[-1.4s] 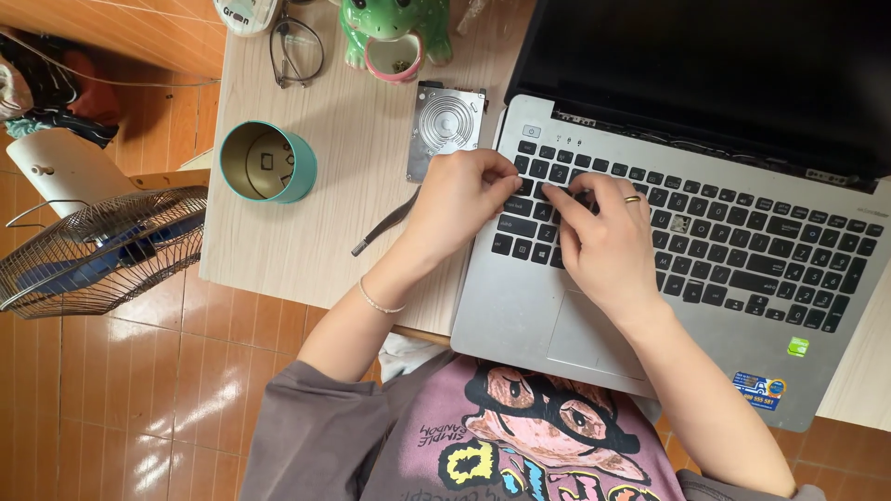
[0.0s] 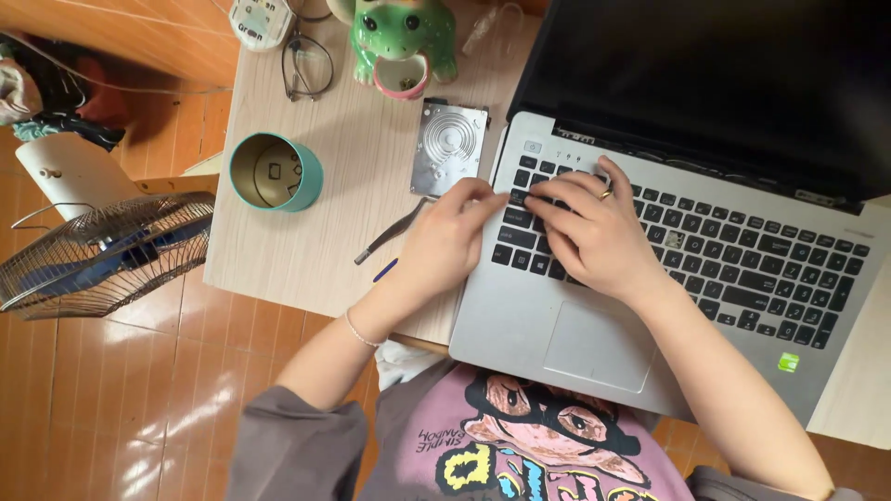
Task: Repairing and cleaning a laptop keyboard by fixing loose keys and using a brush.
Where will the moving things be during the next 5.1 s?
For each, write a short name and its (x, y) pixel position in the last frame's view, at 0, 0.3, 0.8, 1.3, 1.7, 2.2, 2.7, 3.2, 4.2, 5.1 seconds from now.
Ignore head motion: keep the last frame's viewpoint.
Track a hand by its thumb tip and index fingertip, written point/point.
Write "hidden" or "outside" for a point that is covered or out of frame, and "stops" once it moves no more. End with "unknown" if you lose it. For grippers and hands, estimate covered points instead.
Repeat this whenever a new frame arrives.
left hand: (482, 222)/(505, 200) (451, 243)/(470, 220) (450, 269)/(469, 254) (453, 279)/(471, 265) (455, 279)/(472, 267) (453, 281)/(472, 268) (455, 281)/(474, 268) (454, 280)/(474, 268) (456, 281)/(473, 269) (656, 309)/(652, 233)
right hand: (552, 230)/(530, 206) (531, 208)/(528, 192) (543, 221)/(528, 201) (547, 243)/(534, 209) (537, 249)/(533, 205) (527, 276)/(535, 213) (521, 276)/(533, 213) (515, 282)/(526, 225) (506, 299)/(539, 214) (654, 297)/(692, 241)

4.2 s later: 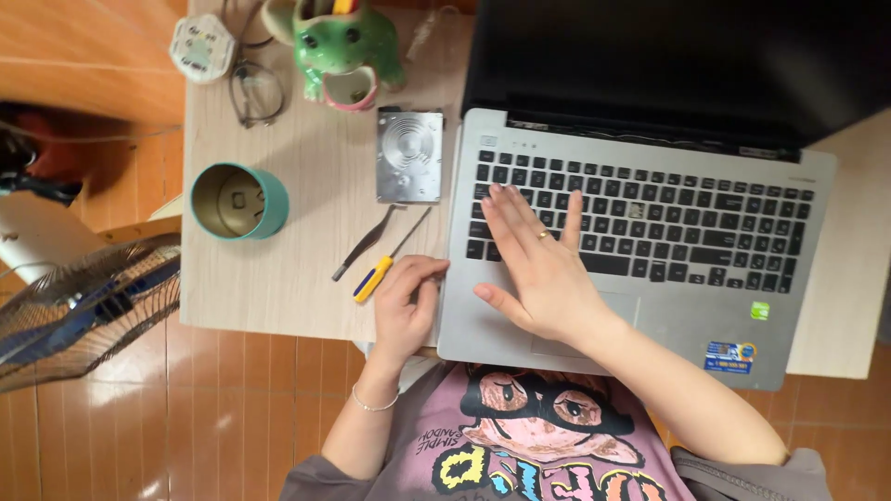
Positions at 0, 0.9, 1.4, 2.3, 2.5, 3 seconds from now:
left hand: (428, 279)/(442, 264) (623, 277)/(606, 204) (638, 248)/(621, 186) (648, 266)/(637, 198) (643, 309)/(638, 241) (631, 337)/(625, 275)
right hand: (475, 286)/(494, 201) (619, 265)/(645, 207) (619, 250)/(638, 195) (626, 266)/(663, 209) (623, 268)/(683, 214) (620, 270)/(686, 217)

